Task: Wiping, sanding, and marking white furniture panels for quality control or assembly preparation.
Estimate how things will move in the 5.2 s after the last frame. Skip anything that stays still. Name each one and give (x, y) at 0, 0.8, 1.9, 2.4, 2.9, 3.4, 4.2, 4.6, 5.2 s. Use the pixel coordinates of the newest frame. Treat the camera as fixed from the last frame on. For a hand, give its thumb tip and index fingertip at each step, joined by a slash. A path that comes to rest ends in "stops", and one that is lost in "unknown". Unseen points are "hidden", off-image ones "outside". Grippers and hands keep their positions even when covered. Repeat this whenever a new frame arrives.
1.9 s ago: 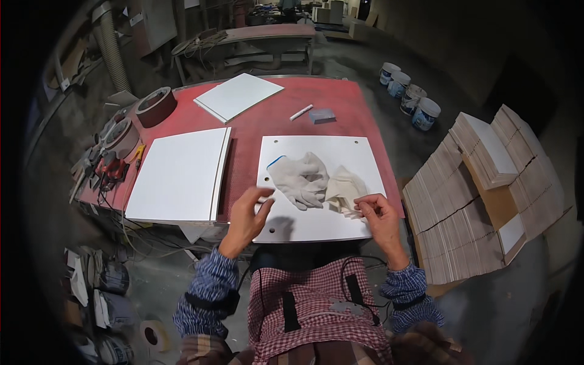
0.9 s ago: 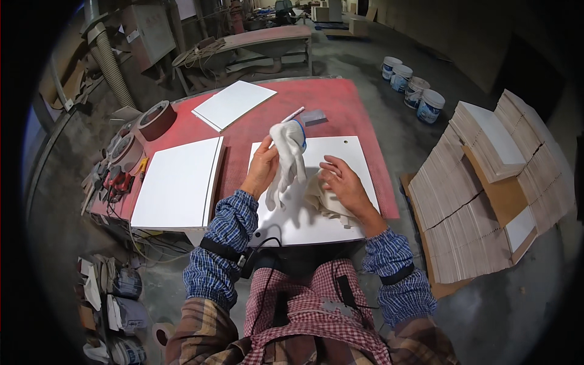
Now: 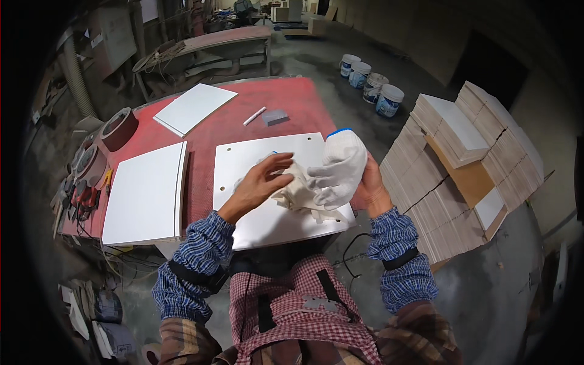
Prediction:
white glove with blue cuff: (338, 169) (342, 162) (348, 223) (373, 206) (364, 206) (347, 194) (345, 202) (347, 201) (357, 202)
left hand: (292, 176)/(293, 162) (292, 148)/(287, 148) (366, 185)/(361, 180) (380, 248)/(387, 239) (385, 259)/(389, 251) (373, 251)/(377, 243) (302, 185)/(302, 187) (342, 243)/(340, 241) (346, 259)/(349, 247)
right hand: (351, 148)/(337, 137) (371, 151)/(370, 155) (364, 202)/(367, 196) (367, 205)/(360, 193) (344, 198)/(339, 184) (362, 174)/(332, 163) (378, 181)/(333, 157) (388, 179)/(344, 153) (393, 184)/(358, 159)

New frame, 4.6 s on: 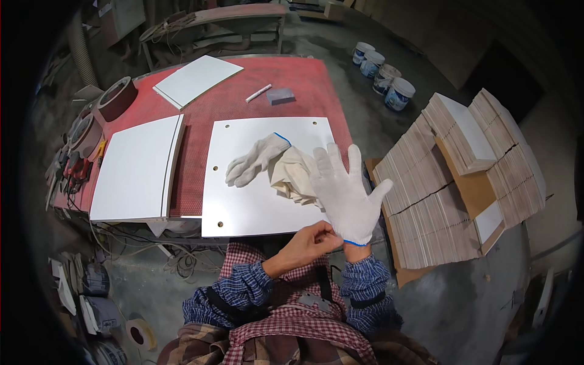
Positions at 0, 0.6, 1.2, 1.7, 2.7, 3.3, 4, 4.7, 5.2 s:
cream wiping cloth: (293, 175) (293, 175) (293, 175) (293, 175) (293, 175) (293, 175) (293, 175) (285, 173) (251, 199)
white glove with blue cuff: (348, 196) (358, 199) (368, 216) (353, 196) (315, 209) (278, 209) (260, 233) (324, 185) (283, 223)
white glove with blue cuff: (257, 158) (257, 158) (267, 146) (275, 180) (287, 215) (239, 192) (227, 171) (205, 211) (200, 219)
left hand: (337, 241)/(335, 237) (340, 257)/(344, 246) (258, 159)/(255, 150) (265, 161)/(270, 159) (282, 200)/(281, 188) (222, 219)/(219, 211) (227, 140)/(264, 134) (229, 199)/(213, 176) (211, 201)/(203, 186)
right hand: (396, 179)/(352, 145) (399, 185)/(365, 153) (384, 180)/(372, 193) (334, 170)/(319, 158) (284, 179)/(277, 190) (239, 188)/(234, 191) (211, 232)/(221, 224) (291, 196)/(291, 168) (262, 216)/(262, 196)

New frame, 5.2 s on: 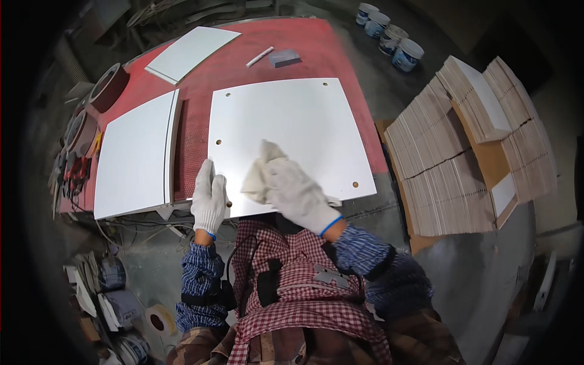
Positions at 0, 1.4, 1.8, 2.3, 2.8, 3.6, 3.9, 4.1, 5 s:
cream wiping cloth: (263, 173) (210, 186) (254, 151) (273, 141) (228, 151) (216, 105) (268, 94) (314, 77) (264, 106)
white glove with blue cuff: (299, 196) (247, 201) (289, 170) (318, 163) (268, 163) (240, 117) (301, 107) (343, 99) (302, 135)
white glove with blue cuff: (209, 199) (213, 235) (215, 234) (219, 269) (186, 244) (216, 205) (214, 197) (292, 235) (306, 234)
left hand: (219, 178)/(209, 163) (214, 205)/(225, 201) (217, 202)/(232, 200) (238, 266)/(239, 242) (202, 228)/(195, 209) (227, 182)/(213, 167) (233, 177)/(229, 170) (324, 223)/(325, 201) (346, 254)/(365, 220)
right hand: (276, 190)/(275, 168) (227, 205)/(219, 181) (267, 169)/(253, 148) (287, 164)/(275, 145) (246, 171)/(234, 152) (221, 120)/(217, 105) (276, 81)/(268, 82) (329, 64)/(317, 61) (281, 94)/(274, 91)

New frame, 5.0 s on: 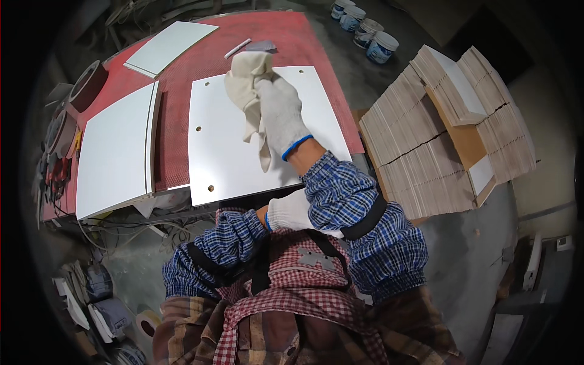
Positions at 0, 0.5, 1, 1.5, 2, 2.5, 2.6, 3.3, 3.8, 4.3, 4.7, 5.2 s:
cream wiping cloth: (247, 87) (249, 130) (258, 95) (266, 139) (311, 124) (291, 139) (291, 139) (291, 139) (291, 139) (235, 143) (304, 123) (266, 141)
white glove with blue cuff: (284, 114) (277, 144) (296, 128) (297, 158) (335, 152) (249, 231) (238, 230) (241, 241) (247, 237) (279, 169) (341, 138) (291, 154)
white glove with blue cuff: (290, 213) (318, 238) (298, 227) (186, 157) (185, 167) (172, 113) (174, 110) (253, 146) (214, 118) (191, 195) (196, 196) (196, 195)
left hand: (332, 230)/(348, 197) (362, 229)/(353, 240) (338, 217)/(337, 225) (202, 131)/(193, 127) (197, 141)/(191, 131) (166, 85)/(169, 82) (170, 78)/(175, 75) (269, 149)/(282, 132) (235, 104)/(239, 90) (207, 171)/(191, 154) (206, 172)/(188, 160) (199, 171)/(190, 160)
right hand: (264, 75)/(257, 73) (249, 136)/(237, 122) (277, 111)/(266, 84) (269, 156)/(262, 134) (310, 145)/(308, 125) (208, 234)/(209, 196) (201, 231)/(194, 207) (195, 216)/(191, 236) (201, 226)/(207, 246) (251, 169)/(253, 136) (310, 135)/(317, 111) (265, 155)/(263, 134)

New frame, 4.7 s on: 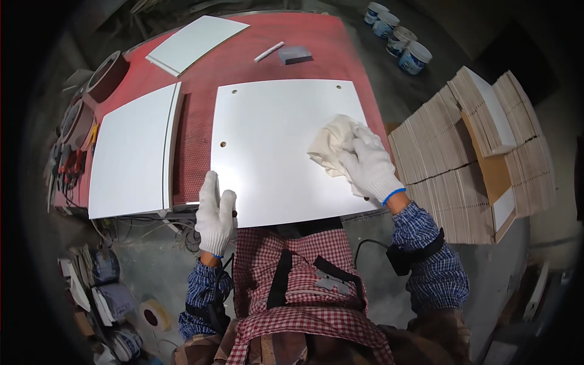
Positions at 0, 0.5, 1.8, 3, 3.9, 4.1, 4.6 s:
cream wiping cloth: (334, 144) (293, 161) (335, 89) (300, 193) (321, 174) (261, 198) (227, 157)
white panel with drilled holes: (292, 151) (292, 151) (292, 151) (298, 156) (307, 174) (305, 174) (311, 184)
white glove with blue cuff: (372, 166) (318, 180) (356, 104) (323, 216) (346, 195) (290, 212) (251, 160)
white glove with blue cuff: (215, 215) (215, 214) (211, 218) (227, 237) (270, 290) (268, 270) (266, 273)
left hand: (227, 192)/(208, 175) (219, 191)/(210, 176) (215, 196)/(208, 181) (239, 220)/(235, 208) (293, 269)/(305, 267) (295, 253)/(302, 247) (294, 258)/(301, 246)
right hand: (341, 160)/(350, 133) (292, 179)/(290, 155) (335, 105)/(333, 85) (293, 212)/(299, 182) (306, 200)/(304, 168) (265, 217)/(252, 188) (227, 167)/(218, 144)

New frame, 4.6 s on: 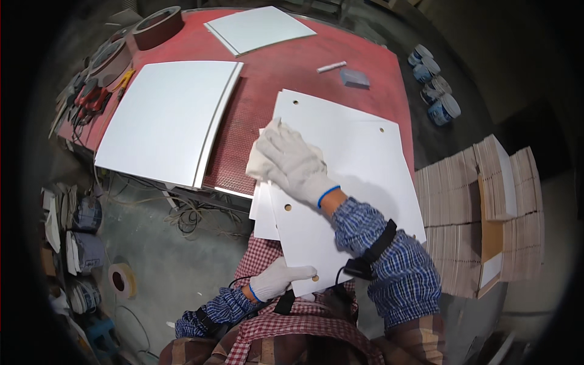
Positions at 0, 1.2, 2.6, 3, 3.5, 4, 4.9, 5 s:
cream wiping cloth: (270, 153) (377, 128) (390, 163) (397, 161) (365, 155) (390, 197) (307, 204) (316, 205)
white panel with drilled holes: (342, 205) (334, 198) (348, 208) (348, 208) (348, 208) (348, 208) (347, 190) (347, 188)
white glove with blue cuff: (297, 166) (387, 146) (404, 182) (407, 174) (362, 178) (408, 220) (336, 235) (342, 235)
white glove with blue cuff: (276, 279) (272, 277) (323, 291) (349, 300) (361, 304) (279, 282) (270, 253) (269, 254)
left hand: (312, 270)/(316, 260) (306, 268)/(309, 256) (369, 293)/(350, 281) (394, 298)/(377, 289) (411, 284)/(396, 295) (310, 269)/(309, 260) (307, 242)/(307, 244) (304, 241)/(305, 245)
right hand: (271, 165)/(268, 139) (366, 137)/(372, 120) (409, 150)/(397, 146) (408, 148)/(402, 143) (356, 160)/(357, 148) (402, 189)/(394, 176) (315, 220)/(312, 193) (323, 220)/(321, 193)

